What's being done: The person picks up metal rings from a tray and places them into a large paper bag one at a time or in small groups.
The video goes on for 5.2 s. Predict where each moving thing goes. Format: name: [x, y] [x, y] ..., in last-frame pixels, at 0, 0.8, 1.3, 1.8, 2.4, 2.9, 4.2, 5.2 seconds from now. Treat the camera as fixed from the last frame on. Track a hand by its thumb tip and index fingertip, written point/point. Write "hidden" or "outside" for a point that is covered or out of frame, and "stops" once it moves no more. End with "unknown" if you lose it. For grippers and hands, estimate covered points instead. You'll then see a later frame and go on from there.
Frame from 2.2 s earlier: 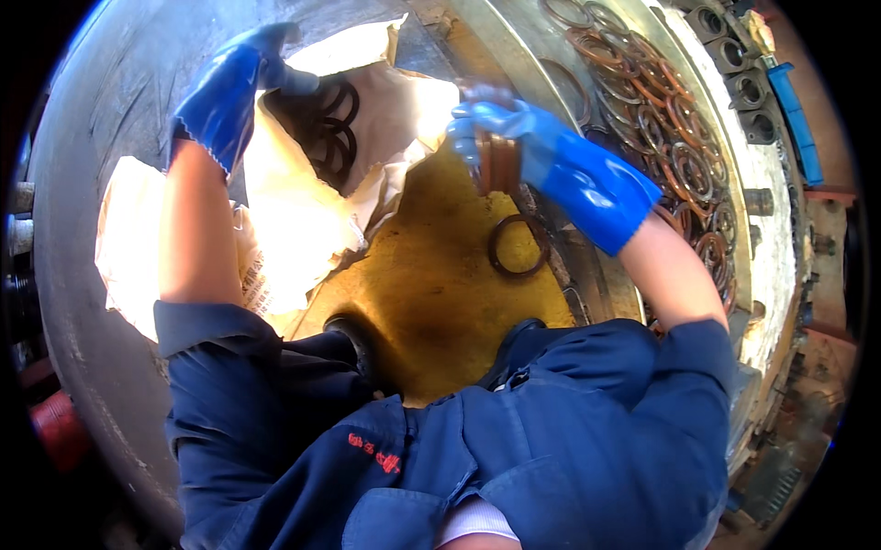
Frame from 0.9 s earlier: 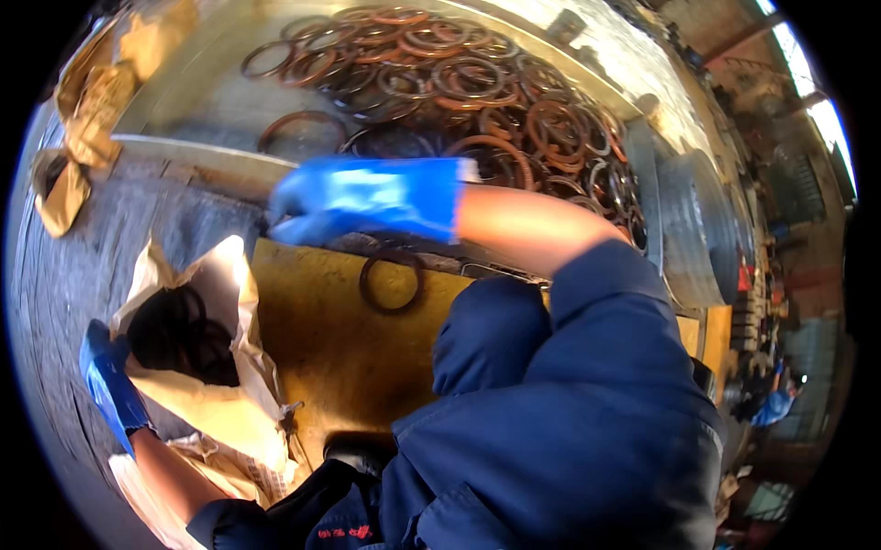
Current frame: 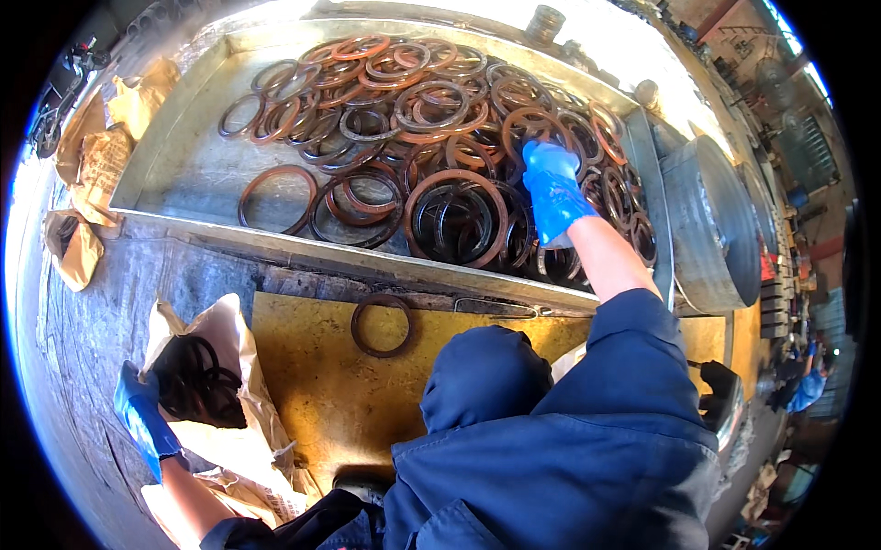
large brown paper bag: [218, 392] [222, 385] [221, 396] [221, 397] [224, 398] [235, 411] [222, 435] [216, 409]
stack of brown metal rings: [534, 135] [464, 87] [424, 97] [426, 117] [266, 234] [284, 355] [182, 429] hidden
left hand: [145, 373]/[132, 369] [150, 371]/[138, 369] [154, 380]/[145, 380] [155, 374]/[144, 374] [154, 368]/[146, 365] [144, 358]/[139, 356] [138, 413]/[128, 409] [142, 398]/[134, 402]
right hand: [533, 175]/[537, 156] [468, 119]/[471, 94] [446, 135]/[442, 109] [446, 143]/[439, 131] [296, 165]/[295, 168] [301, 333]/[302, 345] [223, 412]/[217, 396] [379, 186]/[373, 157]

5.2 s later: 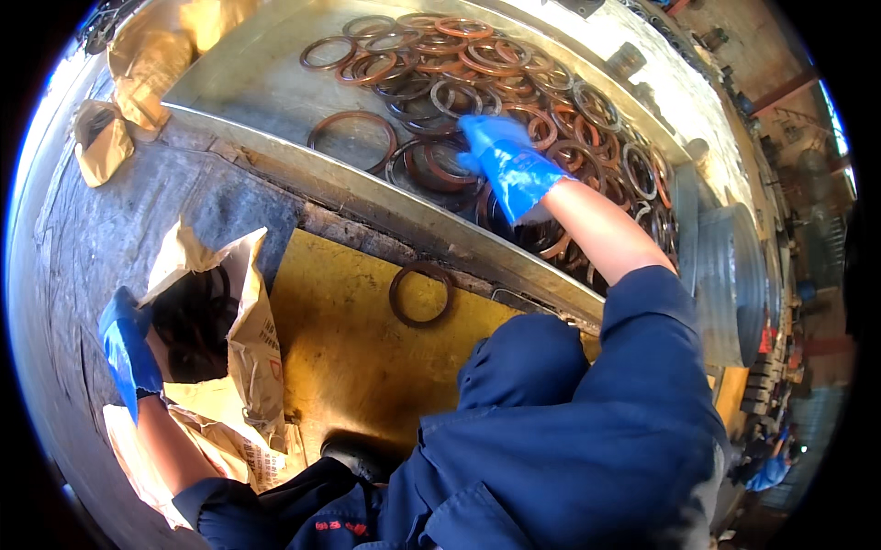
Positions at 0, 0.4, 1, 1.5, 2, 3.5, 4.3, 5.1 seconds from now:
large brown paper bag: [220, 337] [218, 335] [223, 326] [221, 331] [228, 330] [211, 379] [189, 378] [242, 336]
stack of dark and grey metal rings: [456, 98] [457, 104] [417, 88] [417, 108] [522, 116] [182, 311] hidden hidden
left hand: [141, 304]/[131, 306] [156, 308]/[140, 310] [164, 298]/[152, 296] [164, 310]/[151, 308] [164, 295]/[152, 295] [147, 328]/[142, 330] [111, 351]/[106, 348] [118, 267]/[110, 255]
right hand: [468, 158]/[469, 131] [469, 133]/[465, 121] [433, 104]/[429, 86] [424, 105]/[425, 106] [531, 145]/[527, 133] [218, 351]/[217, 327] [154, 290]/[158, 272] [580, 194]/[585, 180]

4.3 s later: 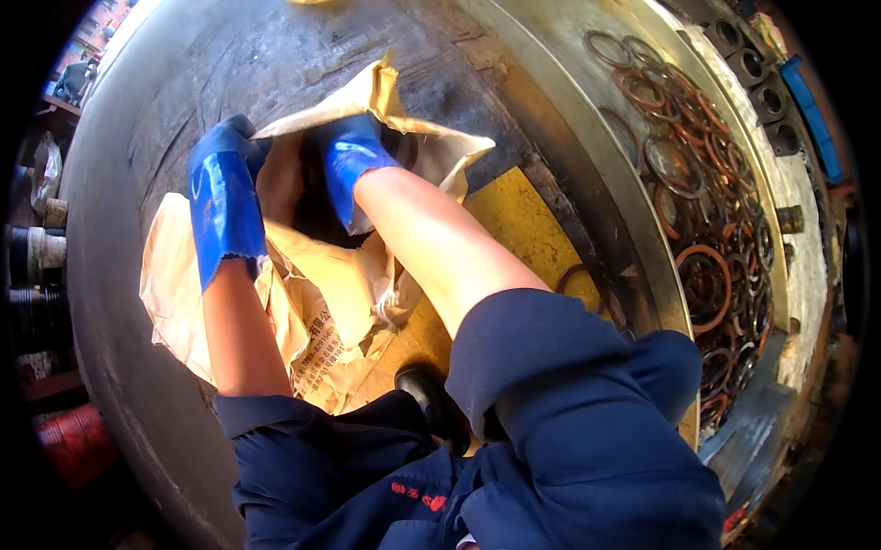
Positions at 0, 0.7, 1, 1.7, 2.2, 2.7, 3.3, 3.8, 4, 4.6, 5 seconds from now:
large brown paper bag: [351, 220] [404, 211] stops
stack of dark metal rings: hidden [767, 312] [767, 312] [766, 307] [761, 278] [745, 290] [745, 297] [749, 358] [753, 361] [761, 369] [750, 256]
left hand: [259, 135]/[251, 129] [317, 68]/[311, 53] [438, 77]/[430, 57] [462, 118]/[457, 102] [471, 120]/[461, 103] [472, 124]/[465, 105] [471, 128]/[462, 107] [470, 131]/[463, 109] [468, 133]/[462, 112] [461, 105]/[455, 86] [444, 63]/[439, 42]
right hand: [338, 115]/[351, 103] [731, 294]/[736, 286] [746, 340]/[758, 337] [752, 303]/[753, 307] [753, 283]/[754, 281] [724, 317]/[724, 300] [741, 329]/[742, 313] [752, 364]/[752, 365] [745, 344]/[740, 345] [775, 354]/[773, 347] [791, 260]/[772, 240]

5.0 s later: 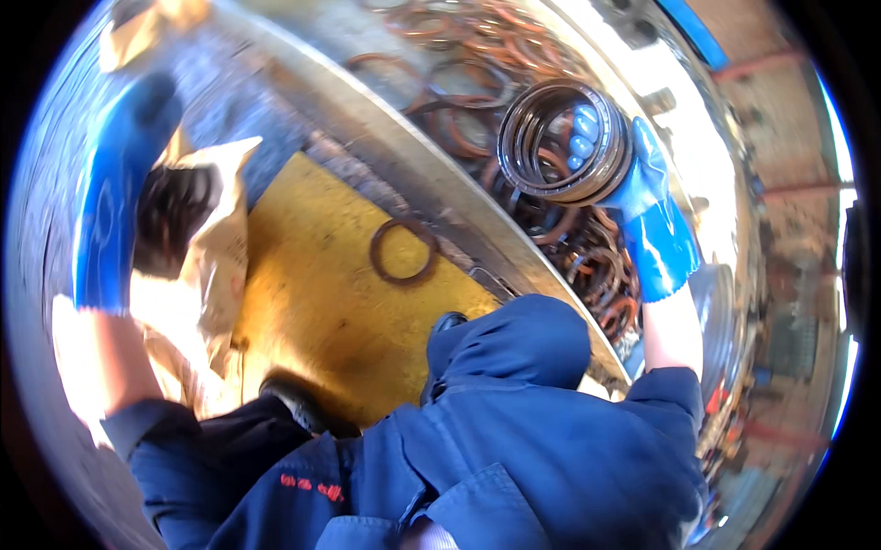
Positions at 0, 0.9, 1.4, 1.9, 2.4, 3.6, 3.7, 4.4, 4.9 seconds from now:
large brown paper bag: [190, 254] [173, 278] [159, 276] [180, 253] [202, 245] stops
stack of dark metal rings: [562, 142] [145, 262] hidden hidden hidden hidden hidden hidden hidden
stack of copper-colored metal rings: hidden hidden hidden [633, 310] [620, 318] [647, 302] [650, 307] [664, 262] [658, 260]
left hand: [172, 105]/[169, 86] [89, 226]/[83, 218] [71, 259]/[67, 261] [74, 192]/[74, 192] [175, 120]/[171, 100] [238, 157]/[238, 135] [239, 161]/[238, 140] [239, 187]/[236, 166] [252, 180]/[252, 160]
right hand: [632, 127]/[595, 114] [169, 281]/[167, 261] [103, 229]/[95, 203] [239, 162]/[252, 157] [624, 307]/[619, 310] [621, 311]/[628, 313] [626, 308]/[632, 310] [641, 272]/[649, 270] [646, 267]/[648, 267]

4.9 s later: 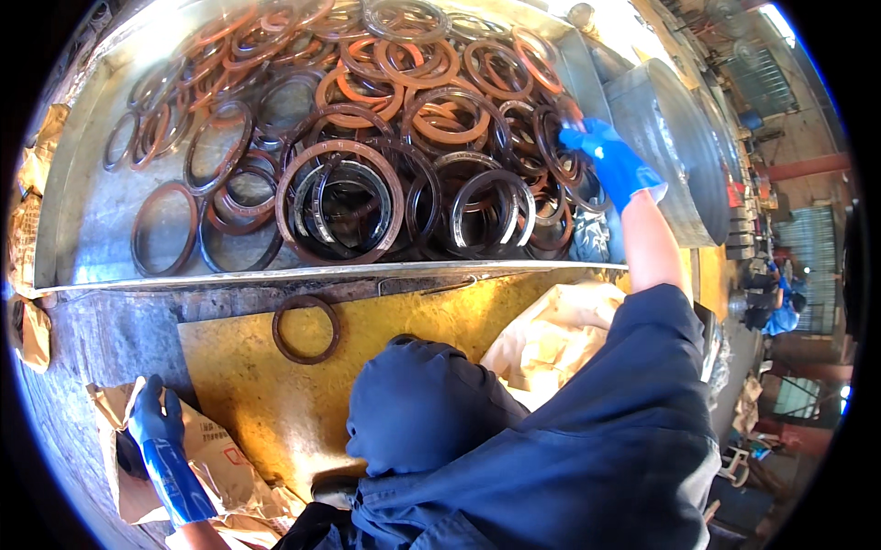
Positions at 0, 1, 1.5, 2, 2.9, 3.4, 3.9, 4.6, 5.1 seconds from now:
large brown paper bag: [182, 454] [164, 462] [181, 457] [193, 516] stops
stack of copper-colored metal rings: [569, 121] [572, 161] [617, 127] [160, 380] [235, 413] [233, 397] [248, 374] [226, 372] [290, 334]
dark metal ring: hidden hidden [601, 96] [203, 296] [258, 386] [255, 376] [265, 371] [247, 370] [311, 346]
left hand: [165, 393]/[153, 379] [175, 392]/[161, 376] [141, 441]/[128, 427] [163, 518]/[149, 511] [190, 521]/[179, 518] [193, 517]/[182, 513] [196, 523]/[186, 521] stops
right hand: [563, 133]/[567, 129] [556, 162]/[561, 158] [629, 87]/[609, 80] [189, 252]/[182, 234] [243, 381]/[246, 365] [242, 374]/[242, 359] [256, 370]/[250, 357] [257, 374]/[260, 359] [327, 356]/[327, 337]

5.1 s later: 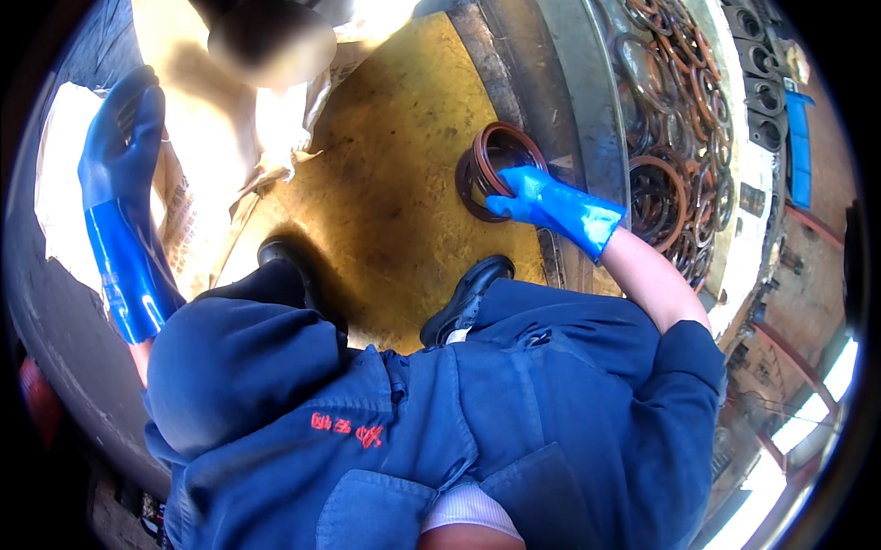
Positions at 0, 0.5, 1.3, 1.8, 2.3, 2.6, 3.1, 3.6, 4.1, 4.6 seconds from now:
large brown paper bag: [255, 96] [255, 96] [224, 51] [200, 66] [195, 81] [176, 59] [201, 64] [268, 54] stops
stack of copper-colored metal rings: [508, 164] [510, 161] outside [147, 66] [161, 56] hidden hidden hidden hidden hidden
reddish metal ring: hidden hidden hidden hidden hidden hidden hidden hidden [641, 325] [694, 282]
right hand: [492, 207]/[499, 197] [498, 203]/[505, 199] [292, 39]/[294, 33] [153, 69]/[146, 63] [299, 38]/[270, 16] outside [284, 49]/[282, 46] [654, 228]/[654, 216] [634, 329]/[639, 331] [674, 289]/[674, 290]

